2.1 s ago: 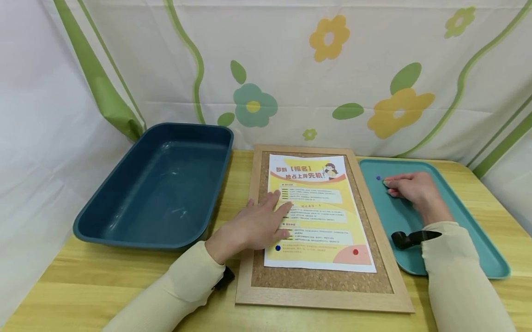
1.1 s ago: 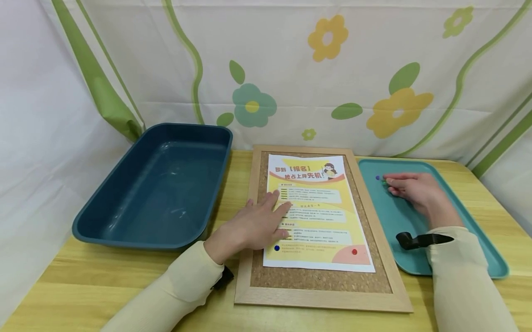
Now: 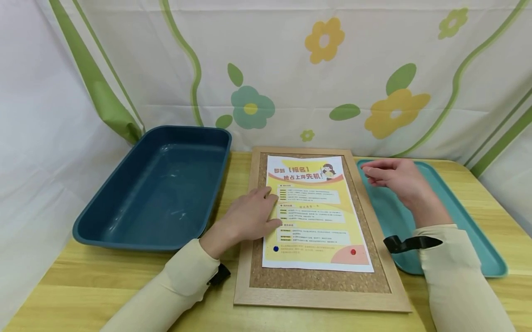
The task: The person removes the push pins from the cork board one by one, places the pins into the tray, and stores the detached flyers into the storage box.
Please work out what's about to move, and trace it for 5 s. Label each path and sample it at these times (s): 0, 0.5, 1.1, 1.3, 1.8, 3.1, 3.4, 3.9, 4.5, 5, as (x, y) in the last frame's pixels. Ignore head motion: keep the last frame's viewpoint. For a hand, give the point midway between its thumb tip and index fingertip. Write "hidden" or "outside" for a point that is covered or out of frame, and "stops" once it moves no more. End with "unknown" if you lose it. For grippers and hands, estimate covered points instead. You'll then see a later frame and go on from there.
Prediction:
right hand: (364, 168) (349, 171) (318, 193) (312, 198) (298, 212) (277, 250) (277, 253) stops

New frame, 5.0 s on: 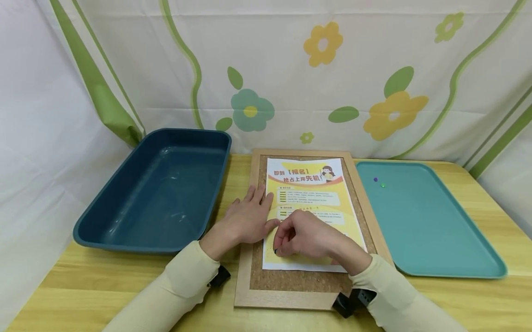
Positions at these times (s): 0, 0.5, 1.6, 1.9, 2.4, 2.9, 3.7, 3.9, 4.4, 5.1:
blue push pin: (275, 252) (276, 252) (286, 238) (291, 228) (299, 219) (311, 207) (330, 195) (334, 193) (340, 193) (346, 192)
right hand: (281, 255) (282, 254) (288, 241) (292, 231) (299, 222) (312, 210) (330, 196) (334, 193) (341, 193) (346, 191)

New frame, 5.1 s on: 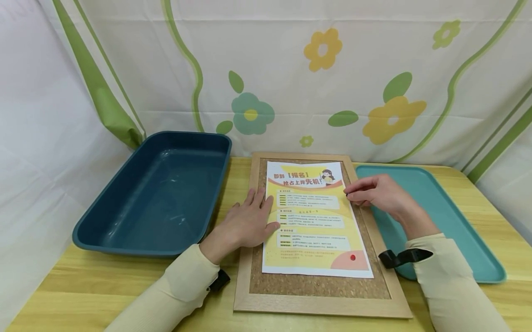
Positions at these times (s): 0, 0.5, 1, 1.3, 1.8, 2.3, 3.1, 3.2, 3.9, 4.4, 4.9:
blue push pin: (346, 195) (353, 192) (363, 191) (370, 190) (378, 192) stops
right hand: (346, 194) (353, 192) (364, 190) (371, 190) (379, 193) (383, 193) (385, 192) (385, 192) (377, 184) (367, 182) (358, 210)

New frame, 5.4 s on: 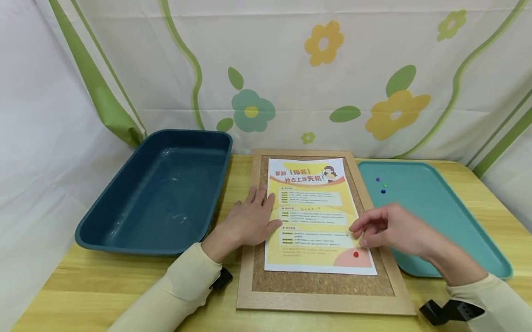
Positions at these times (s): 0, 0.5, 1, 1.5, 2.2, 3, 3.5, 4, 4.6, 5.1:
red push pin: (356, 255) (356, 255) (356, 254) (356, 255) (355, 255) (354, 254) (354, 244) (357, 218) (366, 197) (374, 188)
right hand: (356, 240) (355, 255) (356, 259) (358, 260) (359, 260) (358, 257) (357, 248) (358, 221) (368, 198) (374, 188)

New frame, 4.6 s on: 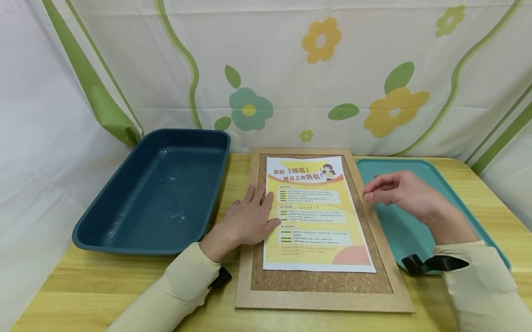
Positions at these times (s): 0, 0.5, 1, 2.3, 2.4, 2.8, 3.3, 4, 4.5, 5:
red push pin: (365, 196) (372, 186) (377, 183) (391, 187) (391, 188) (390, 188) (388, 188) (388, 188) (388, 188) hidden
right hand: (367, 196) (372, 186) (376, 182) (390, 186) (391, 186) (389, 186) (388, 186) (389, 187) (388, 186) (388, 182)

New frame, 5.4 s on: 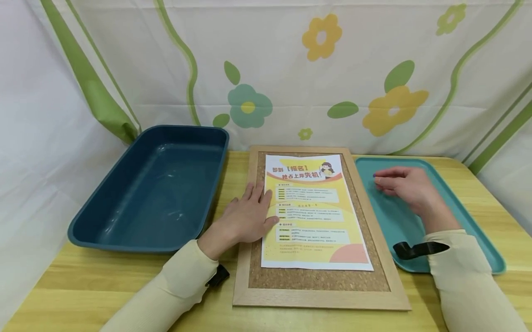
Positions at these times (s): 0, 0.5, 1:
right hand: (375, 176) (351, 169) (345, 165)

